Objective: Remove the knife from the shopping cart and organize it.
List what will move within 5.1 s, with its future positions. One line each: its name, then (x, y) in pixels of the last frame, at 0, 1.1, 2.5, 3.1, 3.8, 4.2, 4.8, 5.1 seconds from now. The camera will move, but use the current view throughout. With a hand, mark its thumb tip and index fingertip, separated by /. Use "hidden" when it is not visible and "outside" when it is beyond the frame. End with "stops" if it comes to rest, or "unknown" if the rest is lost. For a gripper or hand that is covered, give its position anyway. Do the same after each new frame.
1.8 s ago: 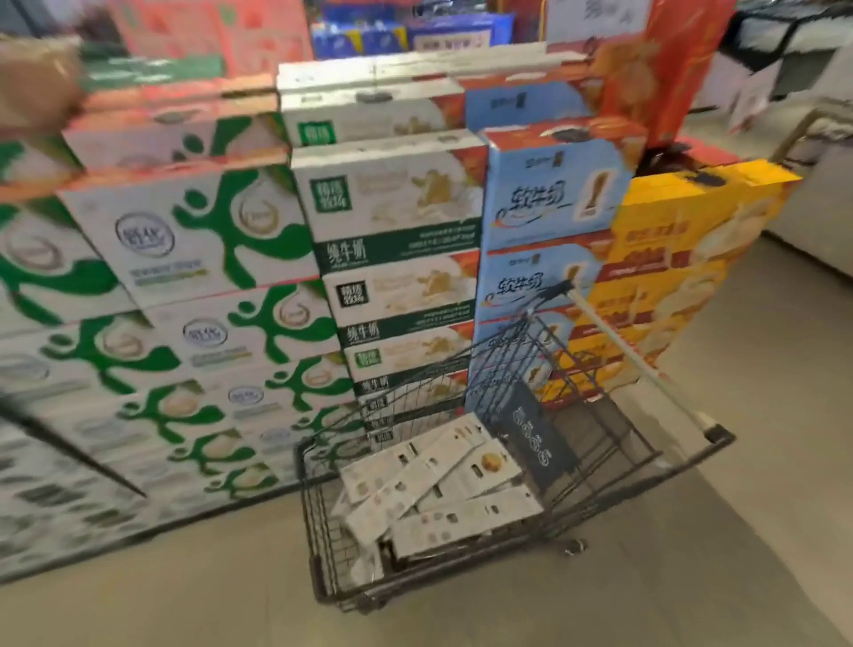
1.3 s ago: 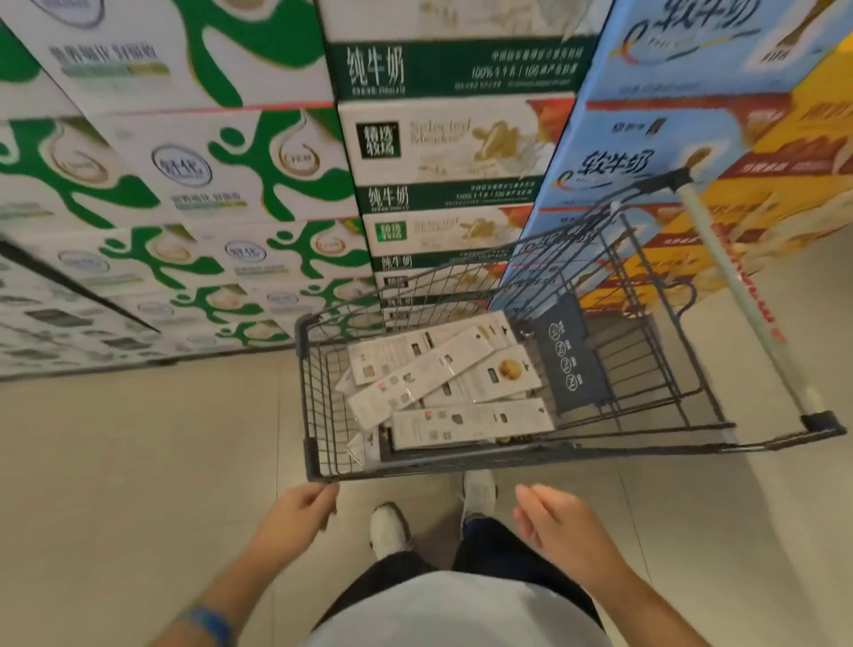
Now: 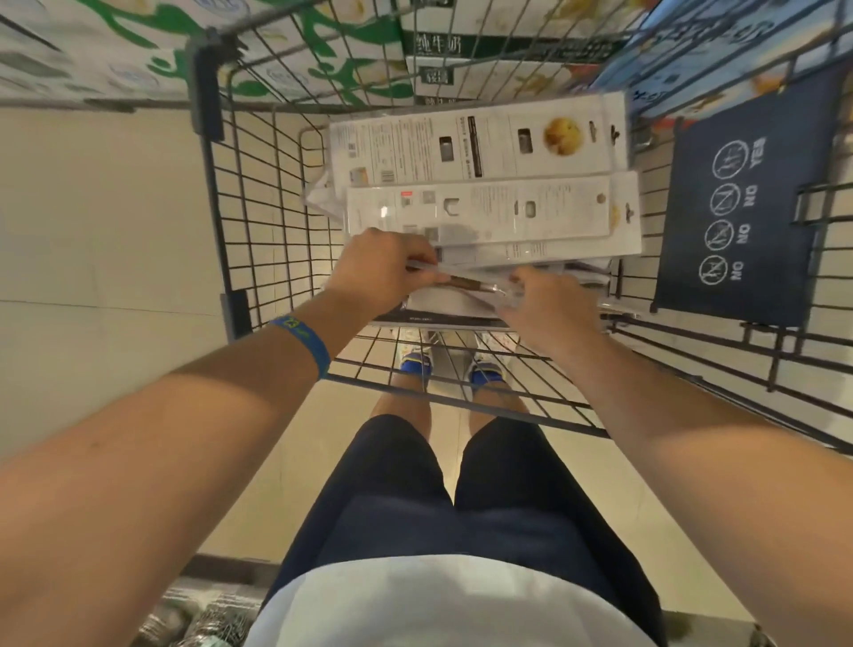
wooden-handled knife in white and yellow pack: (496, 288) (570, 199) (513, 165) (464, 171) (479, 124) stops
wooden-handled knife in white and yellow pack: (480, 211) (480, 211) (511, 295) (496, 274) (478, 197) (496, 195) (422, 176) (430, 94)
left hand: (445, 273)/(434, 262) (432, 267)/(445, 277) (427, 294)/(450, 284) (431, 282)/(430, 277) (429, 201)/(424, 211) (498, 264)/(480, 306) (407, 162)/(419, 169) (396, 132)/(414, 137)
right hand: (492, 302)/(513, 282) (504, 203)/(495, 223) (534, 174)/(507, 103) (491, 181)/(489, 124) (515, 206)/(506, 245) (502, 197)/(496, 231) (452, 260)/(499, 215) (509, 190)/(562, 150)

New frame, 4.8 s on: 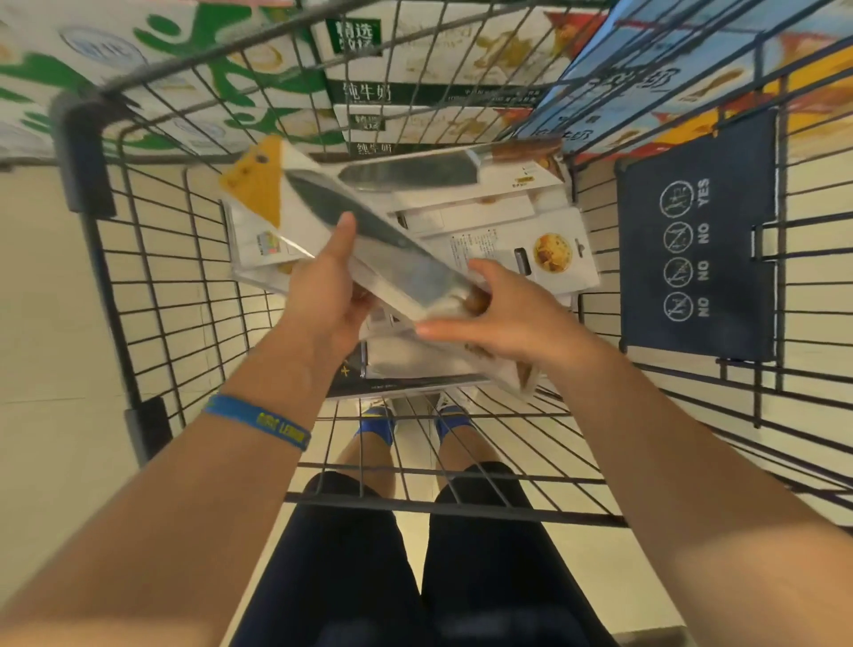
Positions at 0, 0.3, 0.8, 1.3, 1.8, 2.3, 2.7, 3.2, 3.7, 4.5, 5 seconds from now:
wooden-handled knife in white and yellow pack: (386, 260) (387, 203) (406, 171) (454, 174) stops
steel cleaver in black pack: (493, 253) (493, 253) (493, 253) (493, 253) (451, 271) (444, 258) (419, 250) hidden hidden hidden hidden
left hand: (351, 221)/(365, 226) (336, 192)/(357, 194) (343, 163)/(369, 181) (367, 235)/(377, 249) (374, 326)/(395, 274) (329, 230)/(266, 188) (385, 244)/(398, 244) unknown
right hand: (418, 329)/(459, 268) (469, 244)/(516, 198) (460, 197)/(507, 129) (443, 275)/(465, 224) (448, 339)/(466, 266) (444, 260)/(468, 255) (472, 221)/(512, 275) unknown

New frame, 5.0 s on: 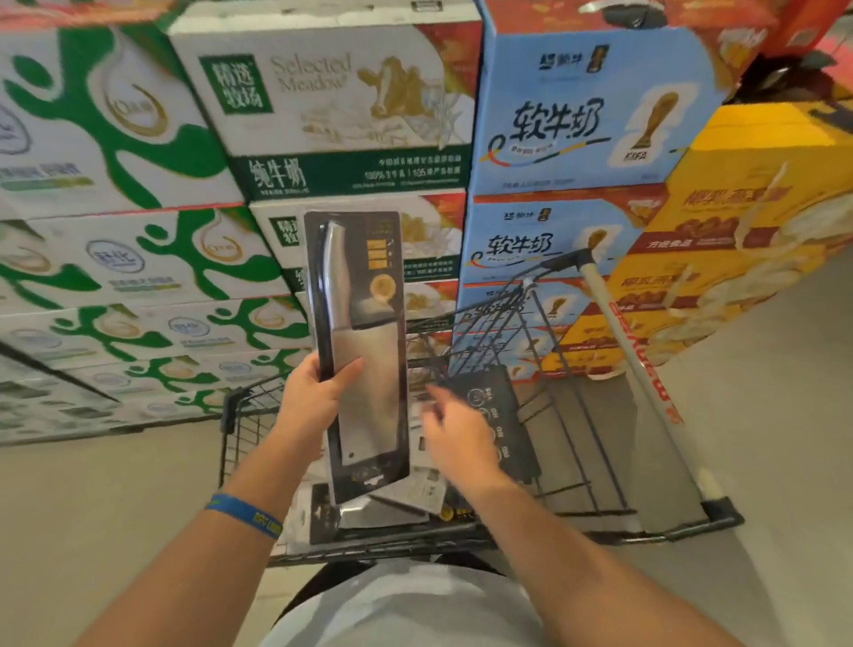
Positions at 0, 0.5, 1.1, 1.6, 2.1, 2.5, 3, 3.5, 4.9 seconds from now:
steel cleaver in black pack: (360, 354) (324, 328) (396, 274) (515, 334) (452, 412) stops
steel cleaver in black pack: (380, 514) (380, 514) (380, 514) (380, 514) (380, 514) (380, 514) (380, 514) (362, 507) (320, 456)
folding cart child seat with dark flap: (496, 420) (489, 416) (494, 443) (478, 436) (499, 415) (498, 427) stops
left hand: (354, 362)/(347, 355) (321, 353)/(309, 350) (393, 255)/(359, 183) (419, 379)/(393, 370) (434, 437)/(442, 459) (361, 481)/(369, 506) (318, 531)/(317, 526) (319, 514)/(303, 503) (279, 415)/(274, 414)
right hand: (423, 411)/(428, 403) (409, 349)/(421, 347) (421, 308)/(451, 309) (523, 369)/(525, 385) (476, 443)/(479, 451) (405, 408)/(411, 440) (338, 501)/(348, 519) (371, 534)/(387, 496) (352, 511)/(400, 458)

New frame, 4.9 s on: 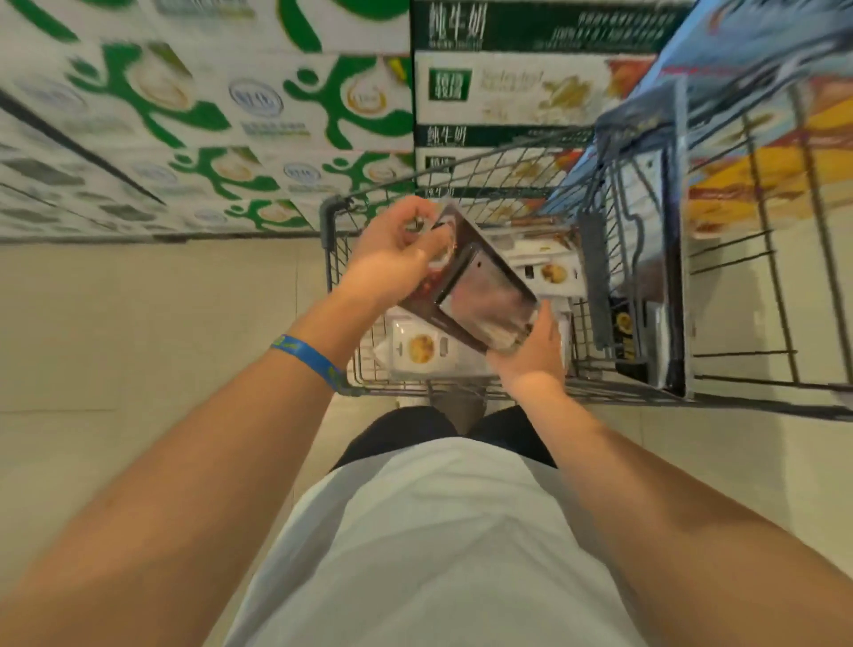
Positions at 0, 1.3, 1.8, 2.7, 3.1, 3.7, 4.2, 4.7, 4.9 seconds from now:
steel cleaver in black pack: (473, 287) (417, 113) (727, 67) (846, 207) (686, 263) stops
steel cleaver in black pack: (446, 354) (446, 354) (446, 354) (446, 354) (446, 354) (446, 354) (446, 354) (482, 336) (480, 333)
folding cart child seat with dark flap: (594, 280) hidden hidden (647, 284) (661, 257) (625, 266) (592, 274) stops
left hand: (450, 228)/(449, 225) (365, 135)/(359, 160) (534, 146)/(555, 186) (634, 264)/(631, 275) (628, 266)/(626, 296) (507, 315)/(510, 339) (420, 347)/(422, 357) (422, 330)/(407, 343) (419, 315)/(409, 330)
right hand: (489, 350)/(545, 300) (473, 65)/(472, 88) (705, 111)/(692, 124) (819, 224)/(818, 244) (693, 298)/(684, 298) (591, 277)/(592, 313) (492, 355)/(494, 349) (474, 378)/(482, 327) (461, 384)/(477, 320)

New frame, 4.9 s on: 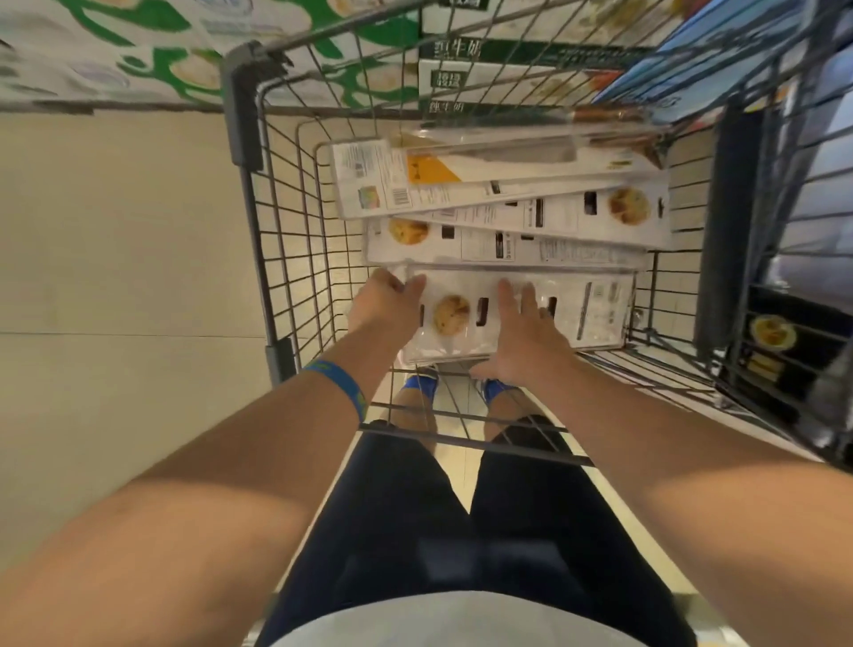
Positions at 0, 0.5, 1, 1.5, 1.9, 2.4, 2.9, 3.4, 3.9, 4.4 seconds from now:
steel cleaver in black pack: (513, 313) (524, 277) (522, 208) outside outside hidden outside outside stops
steel cleaver in yellow pack: hidden (506, 291) (506, 291) (506, 291) (506, 291) (506, 291) (506, 291) (506, 291) (486, 299) (514, 293)
folding cart child seat with dark flap: (730, 229) (730, 229) (730, 229) (762, 239) (787, 247) (817, 256) (799, 254) (725, 251) stops
left hand: (419, 269)/(403, 292) (438, 190)/(430, 220) (447, 228)/(437, 225) unknown
right hand: (474, 372)/(505, 276) (498, 313)/(520, 268) (590, 219)/(575, 224) unknown

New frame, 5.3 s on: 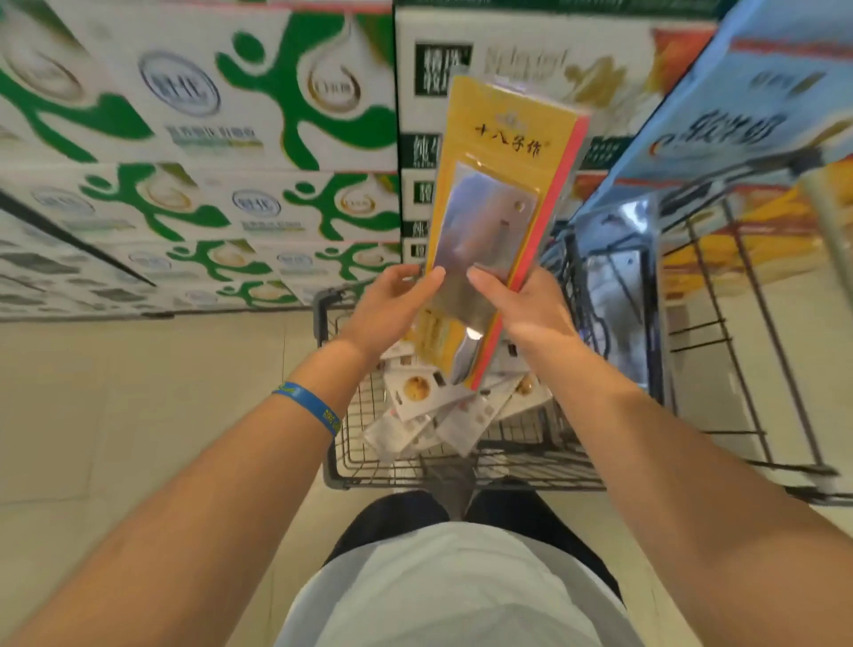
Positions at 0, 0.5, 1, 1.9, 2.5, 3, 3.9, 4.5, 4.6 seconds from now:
steel cleaver in yellow pack: (493, 233) (547, 127) (802, 88) (598, 306) (589, 373) stops
dark-handled cleaver in black pack: hidden hidden hidden hidden hidden hidden (491, 394) (453, 337) (447, 336)
left hand: (439, 266)/(430, 270) (564, 140)/(566, 143) (777, 211)/(763, 200) (452, 412)/(445, 407) (414, 438)/(387, 408) (414, 454)/(379, 413) (416, 385)/(418, 394) (382, 352)/(405, 366) (403, 357)/(421, 364)
right hand: (468, 272)/(471, 263) (657, 38)/(637, 58) outside (631, 357)/(623, 346) (462, 424)/(467, 433) (460, 422)/(466, 433) (473, 396)/(487, 370) (458, 336)/(472, 343) (457, 312)/(456, 333)

